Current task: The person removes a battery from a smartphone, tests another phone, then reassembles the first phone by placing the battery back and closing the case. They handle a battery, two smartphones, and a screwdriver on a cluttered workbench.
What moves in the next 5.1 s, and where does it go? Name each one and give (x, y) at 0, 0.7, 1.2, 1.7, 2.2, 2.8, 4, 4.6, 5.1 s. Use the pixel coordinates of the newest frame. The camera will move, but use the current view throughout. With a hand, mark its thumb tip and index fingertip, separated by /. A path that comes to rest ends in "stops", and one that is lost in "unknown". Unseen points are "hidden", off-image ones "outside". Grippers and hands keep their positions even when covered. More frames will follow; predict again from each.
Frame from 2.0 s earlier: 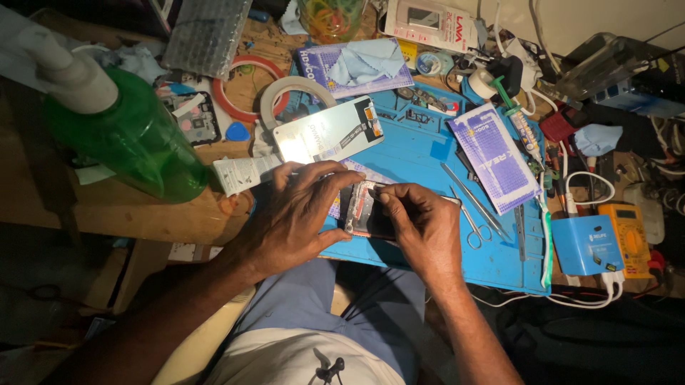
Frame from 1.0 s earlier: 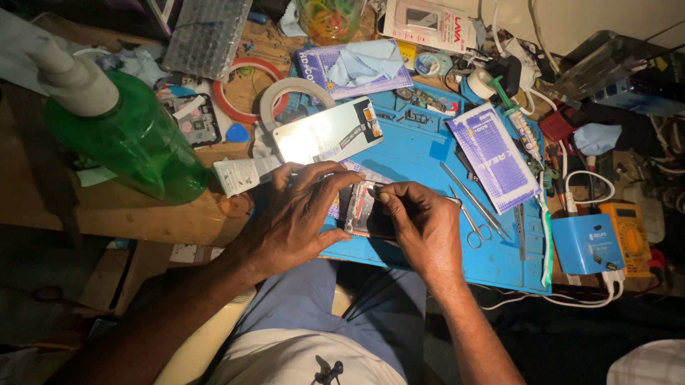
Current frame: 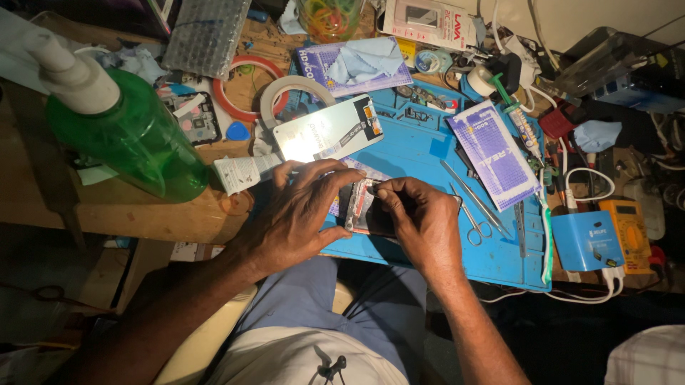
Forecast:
smartphone body without screen: (380, 213) (377, 212) (371, 212) (402, 202) (399, 203) (421, 207) (403, 223) (409, 213) (393, 208)
long red tape liner strip: hidden hidden hidden hidden (399, 227) (418, 229) (426, 230) (412, 187) (392, 183)
left hand: (350, 240)/(358, 176) (351, 239)/(359, 174) (348, 239)/(358, 174) (344, 235)/(356, 172) (350, 242)/(350, 163) (388, 245)/(412, 169) (361, 199)/(460, 203) (374, 255)/(406, 160) (352, 249)/(350, 164)
right hand: (382, 192)/(382, 187) (380, 194)/(382, 187) (375, 196)/(381, 187) (366, 234)/(368, 227) (434, 320)/(431, 309) (469, 284)/(458, 263) (466, 313)/(500, 283) (499, 282)/(500, 270) (458, 199)/(456, 193)

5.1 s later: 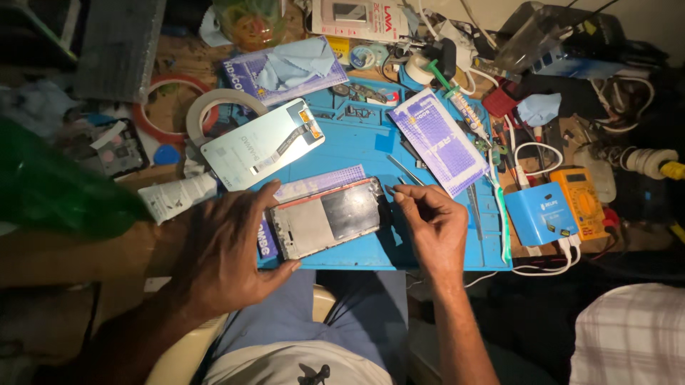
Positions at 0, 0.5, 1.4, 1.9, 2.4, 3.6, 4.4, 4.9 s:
left hand: (292, 267)/(272, 180) (298, 263)/(277, 186) (297, 266)/(278, 189) stops
right hand: (400, 196)/(398, 189) (393, 187)/(392, 183) (389, 186)/(388, 181) stops

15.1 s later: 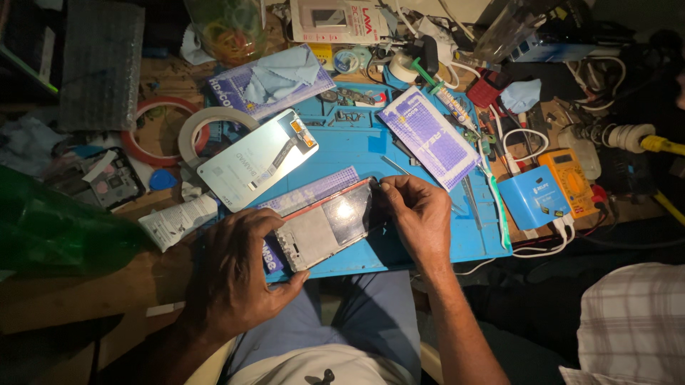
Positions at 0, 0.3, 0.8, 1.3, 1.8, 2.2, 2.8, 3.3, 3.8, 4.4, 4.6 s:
smartphone body without screen: (331, 225) (330, 223) (327, 223) (325, 222) (325, 223) (337, 227) (337, 227) (337, 227) (337, 227) (354, 220) (354, 207)
silver-backed display panel: (258, 159) (258, 159) (258, 159) (258, 159) (258, 159) (258, 159) (271, 137) (283, 132) (423, 241) (458, 221) (471, 230)
long red tape liner strip: (324, 200) (323, 199) (322, 198) (322, 196) (399, 222) (430, 321) hidden hidden hidden hidden hidden
left hand: (302, 275)/(277, 217) (301, 273)/(277, 217) (301, 272)/(276, 215) (302, 270)/(276, 216) (294, 270)/(266, 213) (292, 281)/(250, 208) (260, 181)/(236, 116) (255, 119)/(253, 109) (456, 246)/(466, 209) (345, 213)/(344, 156) (335, 232)/(331, 165)
right hand: (386, 185)/(382, 185) (385, 184)/(381, 184) (375, 184)/(375, 181) (366, 181)/(370, 183) (425, 229)/(424, 228) (449, 312)/(442, 302) (450, 213)/(448, 181) (442, 203)/(449, 174) (471, 303)/(400, 227) (499, 265)/(448, 219) (500, 276)/(458, 224)

